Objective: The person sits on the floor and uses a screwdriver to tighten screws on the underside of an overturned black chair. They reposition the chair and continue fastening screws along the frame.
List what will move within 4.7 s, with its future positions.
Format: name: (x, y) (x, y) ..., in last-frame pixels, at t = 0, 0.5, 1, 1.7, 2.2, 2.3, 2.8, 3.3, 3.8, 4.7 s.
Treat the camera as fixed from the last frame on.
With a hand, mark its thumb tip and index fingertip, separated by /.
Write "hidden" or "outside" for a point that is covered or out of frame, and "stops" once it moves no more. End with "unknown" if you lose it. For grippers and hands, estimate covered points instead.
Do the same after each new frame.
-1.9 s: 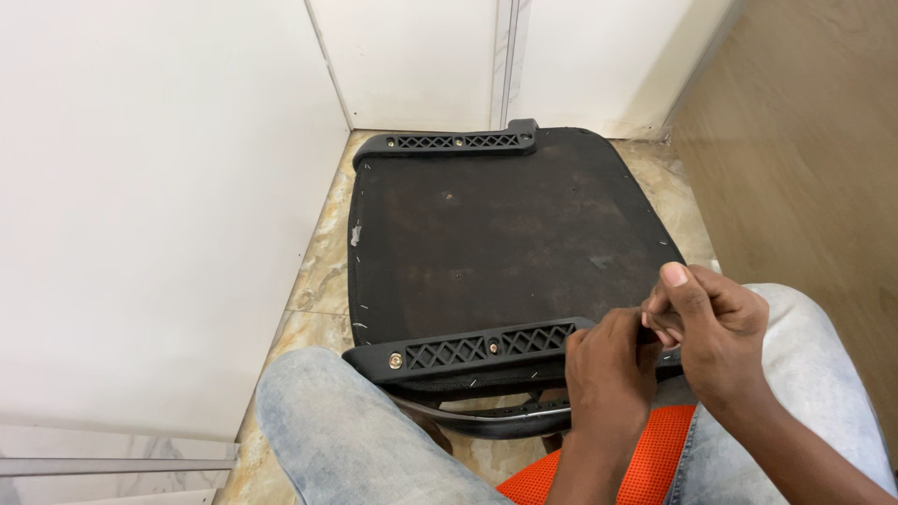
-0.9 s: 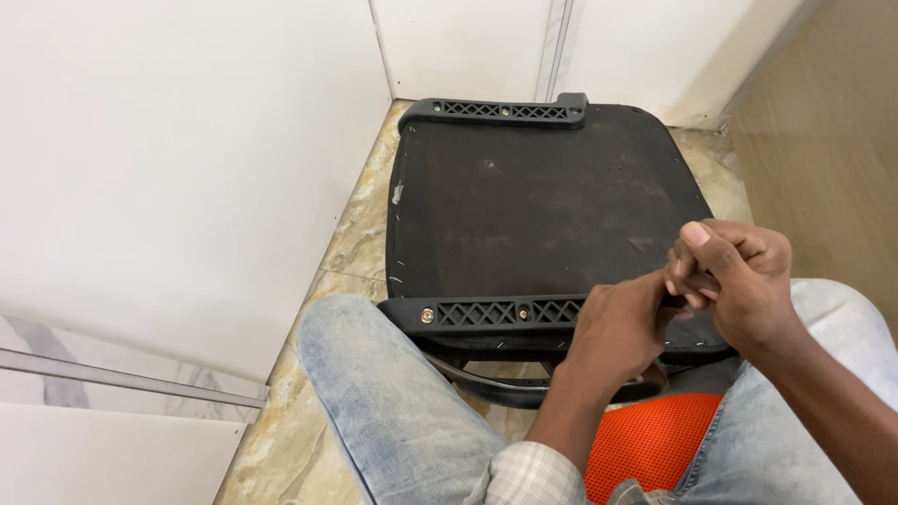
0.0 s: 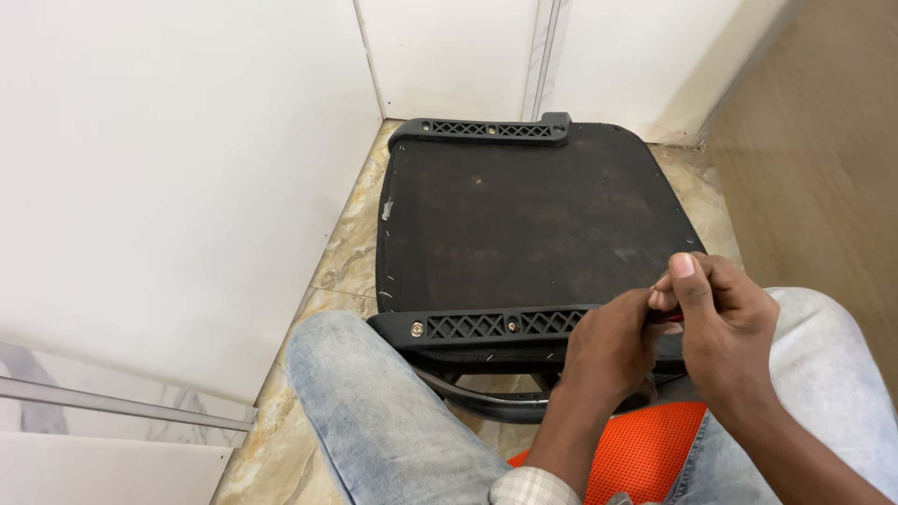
red and black screwdriver: (665, 317) (663, 318) (668, 306) (695, 308) (685, 308) (690, 303) (680, 333) (690, 327) (675, 325) (670, 313)
left hand: (663, 323)/(656, 318) (664, 324)/(660, 315) (671, 332)/(643, 281) (641, 357)/(642, 364) (634, 351)/(640, 358) (633, 351)/(638, 356) (616, 315)/(644, 339) (649, 306)/(664, 324) (655, 305)/(673, 329) (627, 293)/(656, 330)
right hand: (683, 264)/(665, 294) (657, 265)/(657, 299) (647, 279)/(665, 276) (672, 327)/(719, 317) (688, 333)/(687, 305) (689, 328)/(719, 313) (736, 349)/(709, 344) (681, 339)/(708, 337) (683, 351)/(691, 327) (671, 333)/(693, 319)

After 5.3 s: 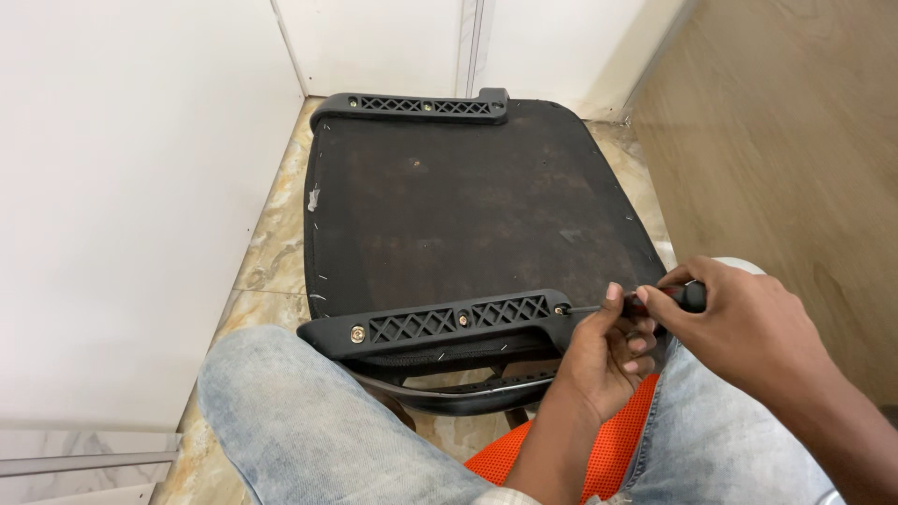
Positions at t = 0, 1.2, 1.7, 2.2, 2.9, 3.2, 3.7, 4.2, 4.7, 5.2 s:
red and black screwdriver: (657, 297) (651, 302) (654, 301) (632, 318) (649, 314) (657, 312) (643, 315) (658, 312) (643, 306) (641, 296)
left hand: (609, 282)/(636, 309) (605, 281)/(636, 318) (618, 291)/(633, 317) (609, 286)/(628, 323) (617, 286)/(640, 327) (619, 292)/(641, 323) (612, 296)/(630, 323) (621, 294)/(637, 326) (612, 286)/(635, 317) (614, 284)/(634, 313)
right hand: (647, 297)/(674, 300) (660, 320)/(666, 302) (654, 326)/(671, 304) (652, 339)/(642, 319) (652, 342)/(674, 326) (655, 337)/(667, 315) (643, 326)/(657, 328) (653, 320)/(665, 316) (646, 332)/(654, 313) (642, 308)/(661, 302)

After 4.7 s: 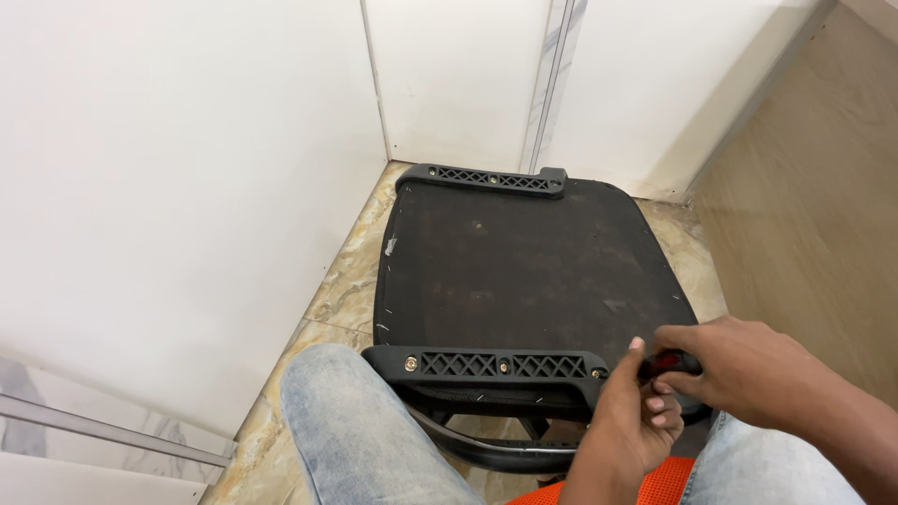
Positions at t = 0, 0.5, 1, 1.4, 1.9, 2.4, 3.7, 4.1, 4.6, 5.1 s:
red and black screwdriver: (662, 363) (662, 355) (673, 360) (677, 362) (679, 360) (688, 357) (688, 342) (695, 366) (692, 361) (654, 359)
left hand: (634, 343)/(655, 373) (637, 341)/(654, 370) (642, 348)/(663, 370) (643, 348)/(663, 371) (639, 349)/(679, 387) (656, 346)/(686, 378) (622, 348)/(641, 355) (617, 352)/(629, 355) (611, 348)/(625, 350) (615, 348)/(652, 373)
right hand: (662, 386)/(672, 370) (663, 366)/(683, 363) (673, 361)/(701, 372) (676, 375)/(694, 369) (689, 380)/(688, 359) (687, 371)/(702, 367) (713, 341)/(718, 336) (720, 382)/(720, 358) (716, 375)/(716, 351) (663, 383)/(658, 355)

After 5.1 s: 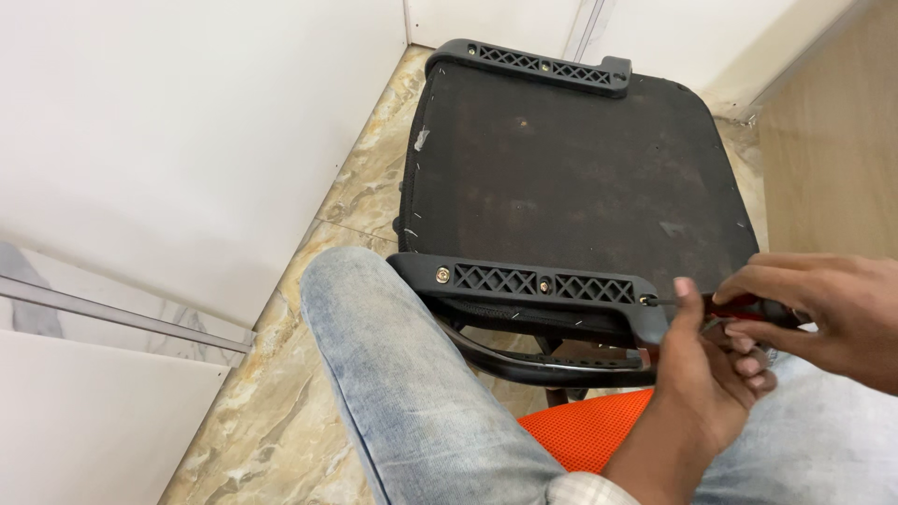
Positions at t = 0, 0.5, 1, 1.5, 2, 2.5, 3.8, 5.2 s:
red and black screwdriver: (730, 307) (755, 307) (746, 300) (742, 311) (754, 304) (747, 307) (740, 318) (727, 299)
left hand: (682, 292)/(725, 323) (718, 289)/(754, 319) (689, 283)/(723, 311) (695, 286)/(734, 313) (691, 284)/(739, 318) (698, 282)/(743, 321) (682, 289)/(717, 321) (750, 308)/(725, 283)
right hand: (735, 334)/(732, 303) (755, 327)/(766, 303) (743, 314)/(769, 304) (751, 342)/(756, 298) (787, 322)/(784, 280) (763, 315)/(771, 299) (744, 339)/(750, 297) (732, 325)/(731, 281)

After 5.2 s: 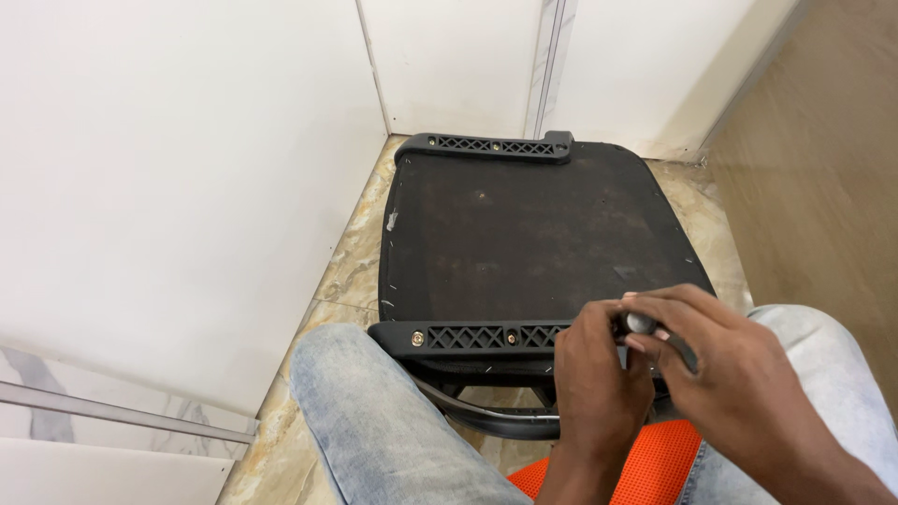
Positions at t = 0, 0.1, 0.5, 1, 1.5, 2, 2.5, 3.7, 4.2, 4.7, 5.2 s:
red and black screwdriver: (631, 324) (627, 326) (660, 324) (672, 318) (665, 322) (665, 319) (678, 309) (676, 319) (669, 300) (670, 307) (663, 307)
left hand: (652, 330)/(629, 311) (654, 327)/(625, 313) (650, 336)/(646, 307) (659, 336)/(653, 317) (667, 331)/(659, 305) (687, 330)/(659, 295) (687, 326)/(666, 298) (677, 335)/(656, 309) (667, 322)/(653, 293) (665, 330)/(654, 299) (663, 328)/(648, 305)
right hand: (635, 347)/(631, 308) (631, 350)/(624, 311) (656, 342)/(658, 307) (667, 340)/(672, 300) (676, 330)/(684, 302) (686, 321)/(687, 299) (681, 318)/(692, 280) (665, 331)/(683, 304) (674, 321)/(683, 277) (663, 332)/(674, 294) (661, 328)/(672, 296)

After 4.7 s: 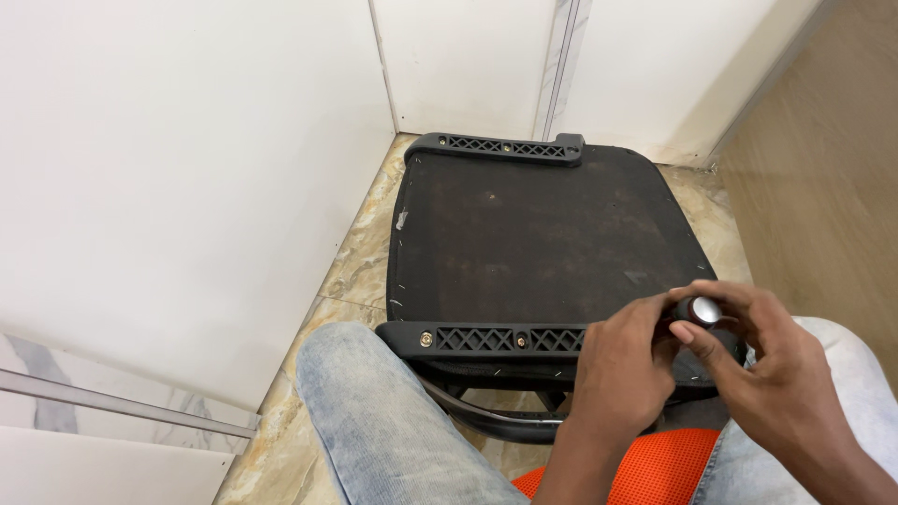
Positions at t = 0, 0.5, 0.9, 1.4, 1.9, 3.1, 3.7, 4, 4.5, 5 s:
left hand: (686, 336)/(674, 305) (683, 334)/(668, 310) (682, 330)/(659, 308) (695, 335)/(669, 297) (680, 330)/(670, 294) (678, 329)/(671, 296) (677, 328)/(662, 304) (680, 328)/(659, 307) (687, 330)/(671, 295) (696, 324)/(686, 287)
right hand: (682, 338)/(694, 299) (680, 335)/(692, 301) (674, 330)/(686, 294) (679, 323)/(690, 293) (682, 330)/(684, 293) (695, 329)/(696, 290) (681, 321)/(682, 292) (682, 327)/(685, 302) (690, 330)/(683, 302) (702, 331)/(699, 292)

